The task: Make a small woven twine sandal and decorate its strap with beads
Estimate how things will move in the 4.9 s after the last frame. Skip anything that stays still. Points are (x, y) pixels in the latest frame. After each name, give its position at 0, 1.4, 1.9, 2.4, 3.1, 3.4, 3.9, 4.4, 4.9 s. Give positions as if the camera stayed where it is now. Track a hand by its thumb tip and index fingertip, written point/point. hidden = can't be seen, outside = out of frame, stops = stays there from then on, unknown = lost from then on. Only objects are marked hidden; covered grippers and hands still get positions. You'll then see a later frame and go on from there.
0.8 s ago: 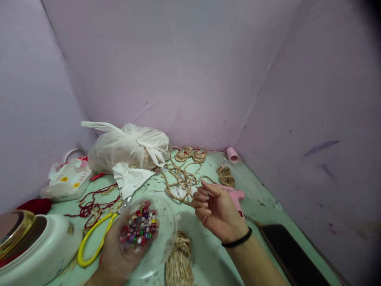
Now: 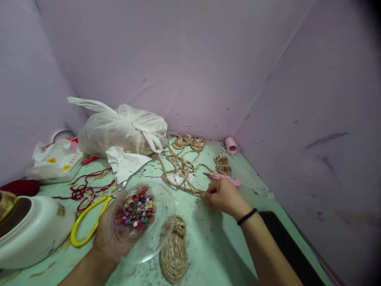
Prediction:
clear plastic cup of colorful beads: (141, 218) (151, 226) (149, 220) (154, 216) (153, 212) (149, 213) (142, 214) (145, 214) (149, 217)

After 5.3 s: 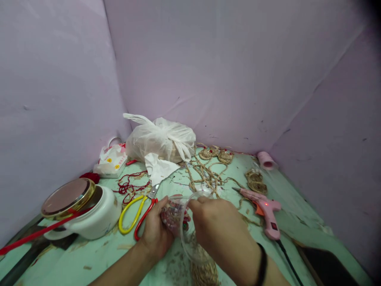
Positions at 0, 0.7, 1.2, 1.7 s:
clear plastic cup of colorful beads: (183, 221) (185, 217) stops

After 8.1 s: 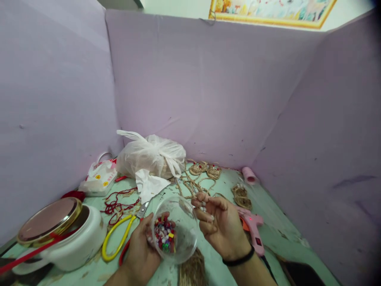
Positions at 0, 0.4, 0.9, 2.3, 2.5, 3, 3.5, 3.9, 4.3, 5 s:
clear plastic cup of colorful beads: (171, 230) (164, 206) (123, 176) (130, 176) stops
small woven twine sandal: (192, 270) (192, 270) (192, 270) (192, 270) (192, 270) (192, 270) outside outside stops
handful of small white beads: (203, 205) hidden hidden (229, 256) (230, 259) (232, 258) hidden hidden hidden hidden
left hand: (158, 214)/(165, 213) (148, 211)/(169, 214) (154, 213)/(175, 224) (187, 251)/(186, 254) (175, 239)/(165, 258) (166, 238)/(172, 223) (190, 268)/(193, 262) (186, 258)/(180, 227) outside (163, 280)/outside
right hand: (207, 199)/(203, 199) (177, 189)/(192, 198) (131, 166)/(135, 165) (238, 233)/(217, 222) (237, 234)/(218, 223) (238, 236)/(224, 225) (202, 258)/(205, 248) (203, 266)/(203, 257) stops

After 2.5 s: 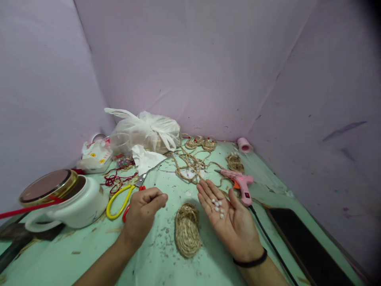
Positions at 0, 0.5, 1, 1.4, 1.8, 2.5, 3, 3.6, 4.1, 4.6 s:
small woven twine sandal: (187, 230) (187, 230) (188, 230) (197, 233) (195, 233) (196, 233) (196, 232) (196, 232) (196, 232) (202, 225)
left hand: (167, 195)/(159, 210) (160, 196)/(166, 185) (184, 217)/(186, 214) (181, 212)/(176, 190) (168, 283)/(178, 237) (161, 228)/(166, 236) (161, 223)/(161, 230) (164, 249)/(155, 259) outside unknown
right hand: (226, 188)/(208, 181) (227, 190)/(213, 182) (194, 209)/(198, 204) (196, 216)/(197, 211) (197, 217)/(197, 211) (196, 216)/(197, 211) (197, 216)/(197, 211) (197, 217)/(197, 211) (198, 216)/(197, 211) (202, 214)/(202, 201)

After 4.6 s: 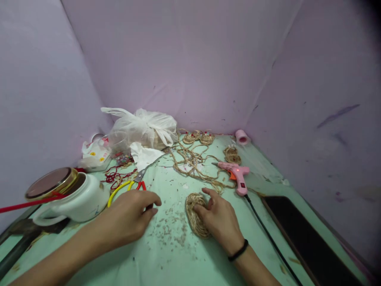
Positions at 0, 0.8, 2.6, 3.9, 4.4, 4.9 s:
clear plastic cup of colorful beads: (121, 149) (121, 149) (119, 147) (167, 185) (172, 183) (175, 186)
small woven twine sandal: (198, 214) hidden (186, 205) stops
right hand: (198, 204)/(198, 193) (195, 183)/(178, 188) (191, 153)/(201, 166) (166, 181)/(160, 188) (167, 186)/(161, 190) (168, 186)/(167, 189)

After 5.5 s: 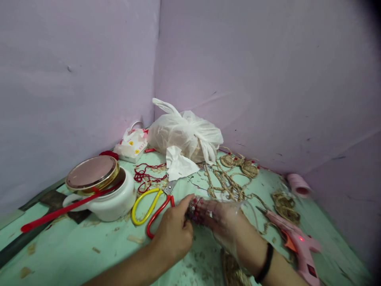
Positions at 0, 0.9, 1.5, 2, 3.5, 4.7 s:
clear plastic cup of colorful beads: (213, 218) (211, 213) (210, 197) (159, 147) (166, 145) (176, 159)
small red bead: hidden hidden (218, 197) (279, 249) hidden hidden
left hand: (184, 222)/(195, 195) (184, 222)/(192, 197) (216, 223)/(206, 183) (166, 151)/(144, 139) (174, 135)/(174, 131) (241, 276)/outside
right hand: (201, 213)/(190, 213) (202, 215)/(198, 222) (221, 199)/(226, 209) (291, 237)/(275, 247) (259, 223)/(256, 232) (242, 281)/(229, 276)

